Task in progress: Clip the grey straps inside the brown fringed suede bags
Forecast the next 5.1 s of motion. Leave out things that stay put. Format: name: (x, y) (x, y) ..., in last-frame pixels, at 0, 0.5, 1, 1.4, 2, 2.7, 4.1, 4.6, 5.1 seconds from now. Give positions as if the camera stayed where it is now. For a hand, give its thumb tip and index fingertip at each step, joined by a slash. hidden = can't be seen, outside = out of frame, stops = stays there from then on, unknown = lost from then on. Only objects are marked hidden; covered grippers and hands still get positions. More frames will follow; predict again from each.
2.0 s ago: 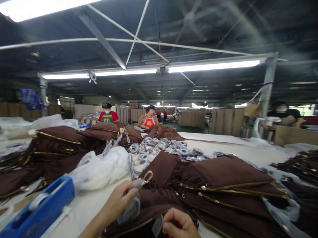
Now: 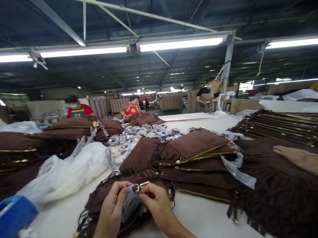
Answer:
brown fringed suede bag: (127, 202) (127, 202) (121, 203) (119, 195) (117, 197) (115, 198) (126, 201) (124, 195) (121, 200)
coiled grey strap with gold clasp: (130, 204) (136, 202) (112, 204) (114, 195) (115, 198) (115, 198) (151, 220) hidden hidden
left hand: (128, 187)/(130, 190) (134, 192)/(142, 192) (141, 179)/(142, 187) (145, 176)/(146, 185) (148, 182)/(148, 193) (148, 183)/(147, 195) (109, 213)/(113, 220) (108, 205)/(115, 209) (85, 221)/(95, 222)
right hand: (141, 197)/(141, 201) (138, 197)/(149, 198) (147, 187)/(150, 190) (154, 179)/(154, 178) (152, 179)/(152, 185) (151, 183)/(152, 191) (158, 232)/(158, 222) (132, 211)/(122, 197) (132, 208)/(126, 192)

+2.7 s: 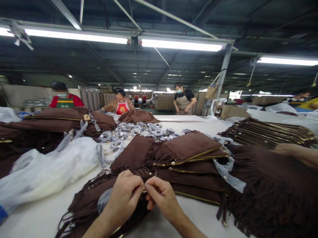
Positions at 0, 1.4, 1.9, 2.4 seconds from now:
brown fringed suede bag: (104, 202) (117, 203) (115, 196) (111, 202)
coiled grey strap with gold clasp: (105, 201) (143, 226) hidden hidden
left hand: (142, 185)/(140, 197) (96, 217)/(100, 224) (96, 209)/(103, 213) (66, 229)/(78, 230)
right hand: (145, 185)/(146, 193) outside/(152, 228) (121, 214)/(111, 198) (121, 211)/(116, 194)

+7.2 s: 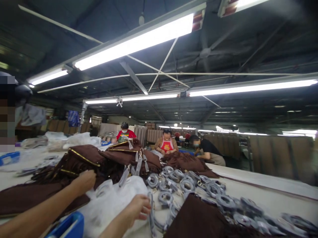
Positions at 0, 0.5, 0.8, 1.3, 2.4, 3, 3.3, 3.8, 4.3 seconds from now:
brown fringed suede bag: (196, 219) (196, 219) (194, 236) outside outside outside outside outside outside
left hand: (152, 203)/(151, 202) outside outside/(154, 237) (146, 234)/(151, 232) outside outside outside outside outside

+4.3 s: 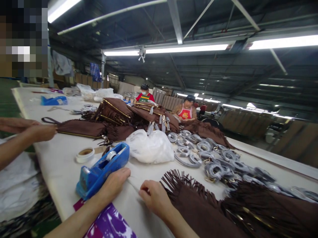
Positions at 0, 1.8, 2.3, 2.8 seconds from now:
brown fringed suede bag: (196, 212) (199, 197) stops
coiled grey strap with gold clasp: (187, 157) (187, 157) (187, 150) (203, 167)
left hand: (123, 178)/(128, 182) (213, 186)/(215, 190) (202, 164)/(200, 159) (208, 149)/(207, 151)

